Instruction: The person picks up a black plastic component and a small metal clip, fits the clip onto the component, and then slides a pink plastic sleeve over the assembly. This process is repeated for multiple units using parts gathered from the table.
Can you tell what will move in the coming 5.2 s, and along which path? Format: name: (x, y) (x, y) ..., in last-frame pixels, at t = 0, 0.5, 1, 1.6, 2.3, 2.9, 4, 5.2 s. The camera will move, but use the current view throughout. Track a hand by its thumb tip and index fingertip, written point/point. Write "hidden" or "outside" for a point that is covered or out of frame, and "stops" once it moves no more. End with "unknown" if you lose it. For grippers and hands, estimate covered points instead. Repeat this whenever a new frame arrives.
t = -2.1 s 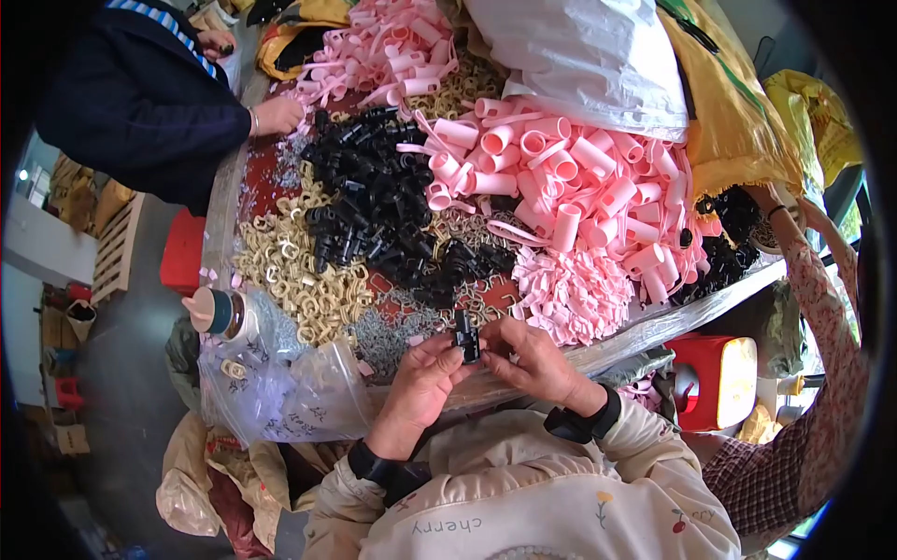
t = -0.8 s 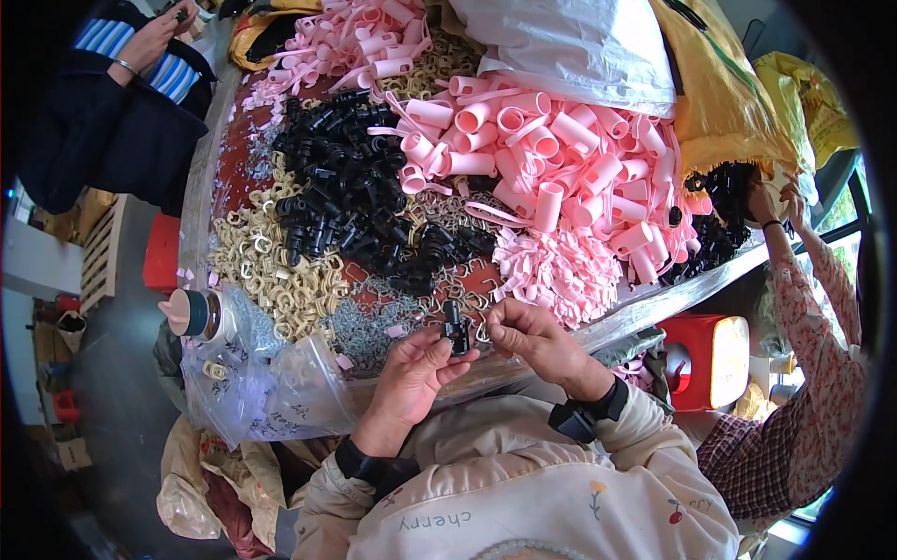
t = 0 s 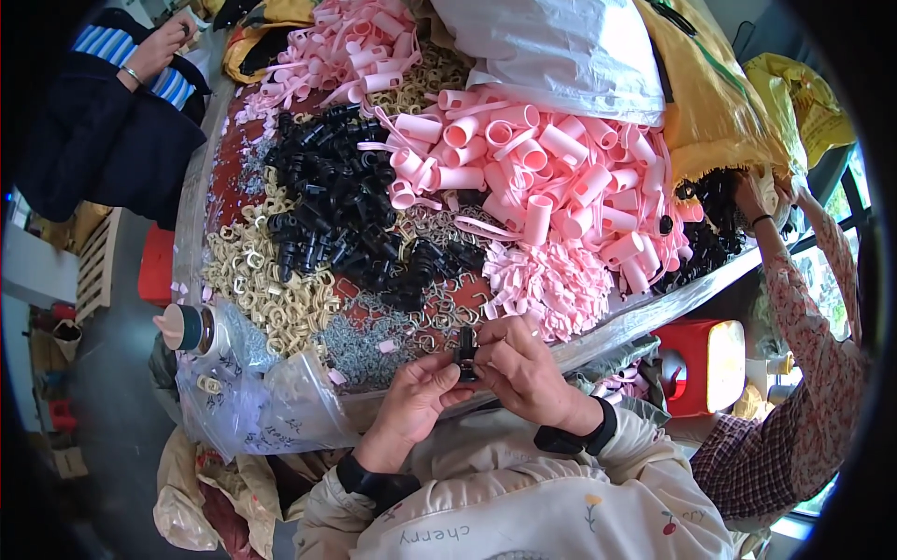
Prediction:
black plastic component: (467, 354) (458, 367) (305, 369) (315, 349) (367, 335) (423, 336) (437, 346) (490, 317)
beige plastic latch: hidden hidden hidden hidden (392, 331) (456, 339) (437, 356) hidden
left hand: (449, 367)/(462, 354) (444, 379)/(456, 367) (299, 381)/(309, 362) (307, 368)/(318, 352) (364, 358)/(365, 338) (412, 355)/(424, 339) (426, 355)/(439, 348) (480, 334)/(492, 325)
right hand: (485, 370)/(483, 361) (479, 376)/(483, 360) (469, 322)/(465, 308) (346, 317)/(330, 308) (399, 342)/(402, 330) (462, 329)/(466, 334) (531, 283)/(529, 274) (501, 345)/(504, 328)

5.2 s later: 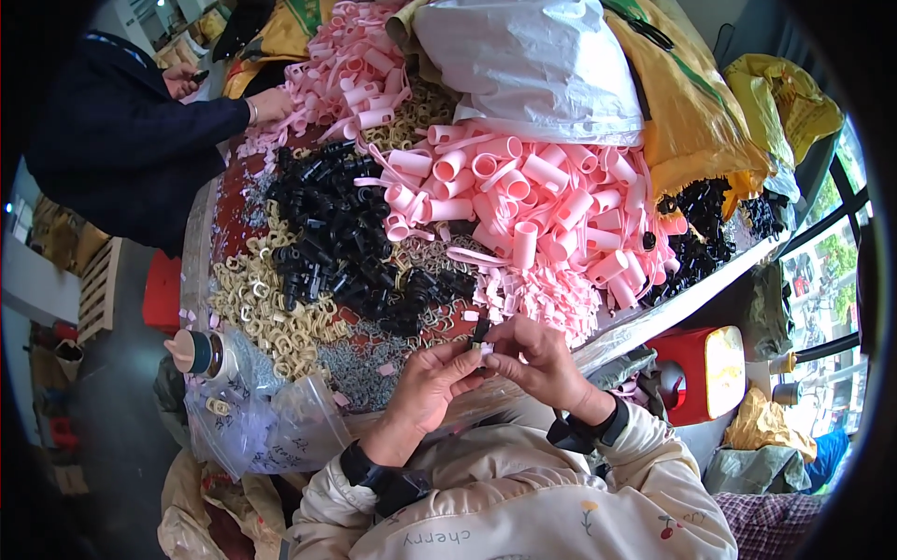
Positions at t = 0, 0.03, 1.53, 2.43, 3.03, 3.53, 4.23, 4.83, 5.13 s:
black plastic component: (481, 336) (482, 335) (441, 372) hidden hidden hidden hidden hidden hidden
pink plastic sleeve with strap: hidden hidden (482, 365) (479, 375) (524, 419) (613, 417) hidden hidden hidden
black plastic component: hidden hidden hidden hidden hidden hidden (387, 364) (381, 387) (381, 385)
left hand: (472, 353)/(483, 344) (473, 353)/(485, 345) (432, 371)/(443, 352) (472, 382)/(453, 330) (513, 412)/(486, 344) (435, 310)/(426, 273) (366, 367)/(382, 353) (373, 398)/(382, 383) (400, 388)/(395, 378)
right hand: (491, 362)/(494, 346) (492, 363)/(494, 346) (482, 390)/(470, 353) (486, 410)/(463, 351) (505, 451)/(487, 392) (608, 401)/(610, 387) (528, 371)/(523, 363) (429, 369)/(428, 363) (416, 380)/(416, 381)

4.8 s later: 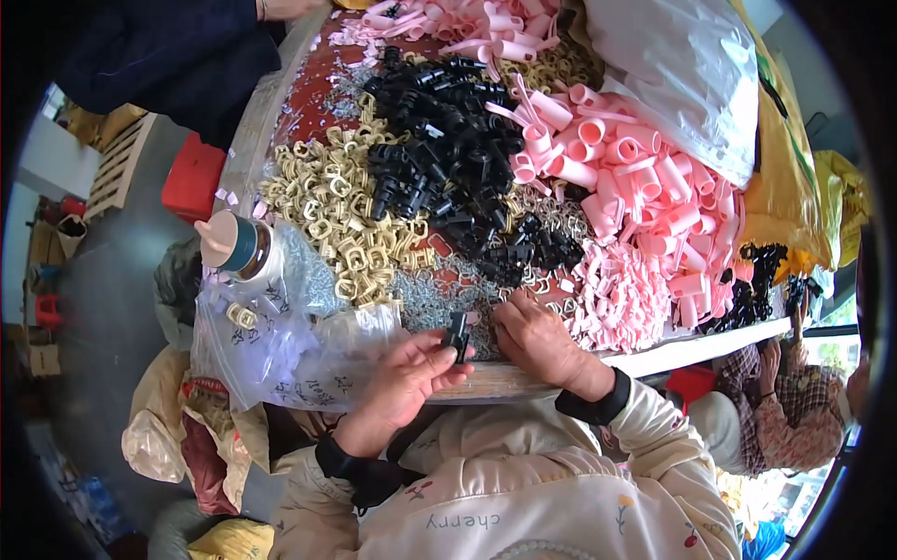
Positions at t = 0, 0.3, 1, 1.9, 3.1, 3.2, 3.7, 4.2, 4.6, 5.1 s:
black plastic component: (457, 339) (457, 336) (452, 316) (501, 346) (500, 340) (460, 320) (494, 315) (596, 288) (703, 289) (643, 317)
left hand: (448, 349)/(458, 333) (479, 345)/(475, 332) (477, 318)/(473, 315) (523, 352)/(525, 350) (480, 344)/(498, 341) (447, 327)/(464, 322) (475, 321)/(489, 318) (584, 288)/(592, 293) (697, 279)/(698, 288) (635, 315)/(642, 316)
right hand: (505, 331)/(507, 324) (502, 341)/(499, 342) (502, 328)/(504, 325) (544, 359)/(548, 356) (532, 358)/(532, 340) (546, 333)/(541, 312) (559, 309)/(552, 298) (674, 316)/(672, 307) (778, 287)/(775, 281) (660, 338)/(652, 335)

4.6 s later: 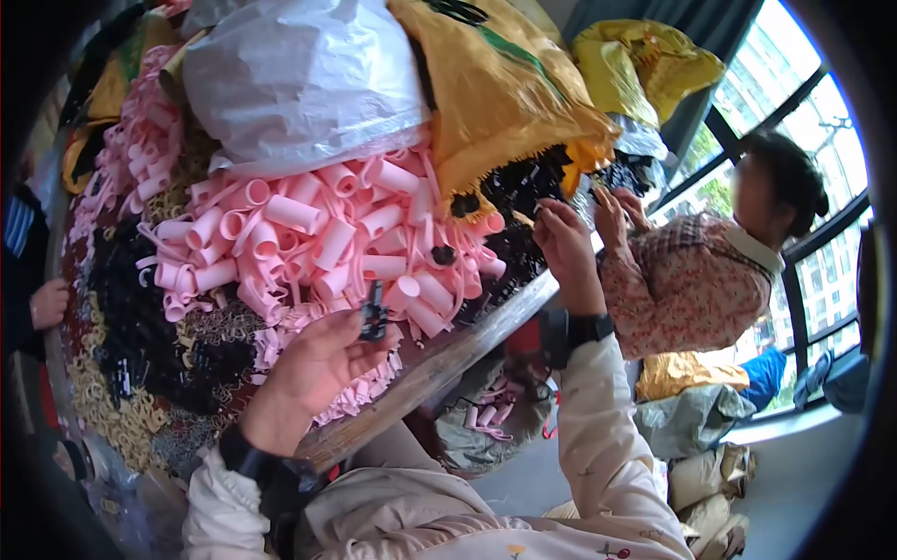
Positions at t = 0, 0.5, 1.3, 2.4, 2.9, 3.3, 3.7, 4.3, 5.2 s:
black plastic component: (373, 314) (311, 391) (230, 448) (261, 464) (200, 462) (177, 478) (176, 475) (169, 459) (209, 466)
small metal clip: hidden (343, 407) (246, 460) (256, 450) hidden hidden hidden hidden hidden
left hand: (348, 314)/(372, 314) (294, 398)/(316, 388) (222, 464)/(225, 447) (248, 473)/(261, 457) (200, 478)/(207, 463) (177, 491)/(180, 478) (176, 488)/(179, 476) (169, 475)/(173, 464) (213, 486)/(207, 466)
right hand: (543, 208)/(538, 203) (347, 398)/(342, 398) (244, 456)/(249, 450) (270, 472)/(259, 469) (267, 465)/(253, 450) (254, 430)/(246, 424) (201, 437)/(188, 427) (191, 425)/(182, 420) (215, 456)/(223, 459)

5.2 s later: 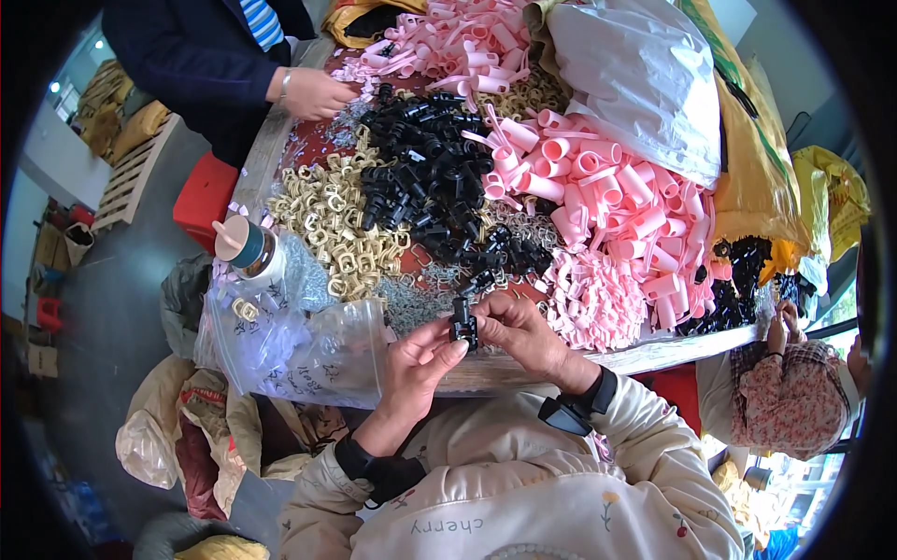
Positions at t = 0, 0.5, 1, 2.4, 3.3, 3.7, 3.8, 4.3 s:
black plastic component: (464, 323) (490, 339) (474, 330) (523, 329) (486, 320) (483, 319) (484, 321) (487, 326)
beige plastic latch: hidden (499, 347) (472, 339) (517, 337) (477, 328) stops
left hand: (455, 343)/(457, 322) (474, 352)/(484, 338) (468, 342)/(478, 335) (516, 332)/(526, 328) (476, 328)/(479, 318) (474, 324)/(479, 313) (474, 330)/(482, 319) (474, 325)/(479, 311)
right hand: (478, 318)/(475, 325) (510, 338)/(511, 335) (532, 308)/(542, 298) (548, 335)/(552, 315) (571, 249)/(581, 223) (542, 231)/(543, 219) (551, 233)/(552, 220) (633, 218)/(614, 212)

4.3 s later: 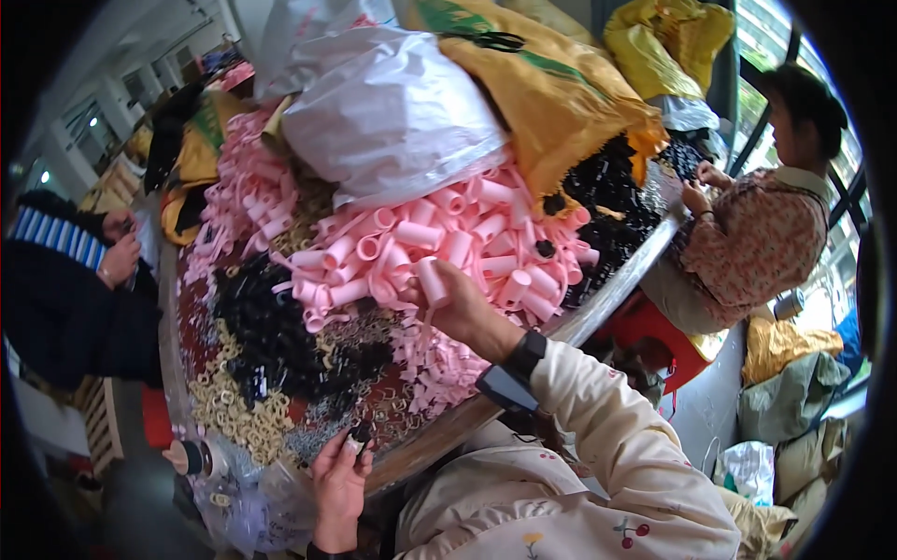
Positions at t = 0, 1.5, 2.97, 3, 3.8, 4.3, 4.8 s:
pink plastic sleeve with strap: (432, 281) (419, 434) (473, 426) (495, 418) hidden hidden hidden
black plastic component: hidden hidden hidden hidden (335, 384) (315, 461) (332, 446)
left hand: (346, 444)/(350, 428) (400, 440)/(405, 428) (430, 424)/(425, 396) (425, 421)/(416, 393) (326, 370)/(333, 373) (311, 460)/(314, 453) (342, 436)/(333, 432)
right hand: (432, 261)/(415, 268) (403, 414)/(405, 413) (478, 433)/(467, 411) (503, 421)/(494, 404) (461, 417)/(449, 405) (367, 430)/(362, 426) (346, 426)/(357, 435)

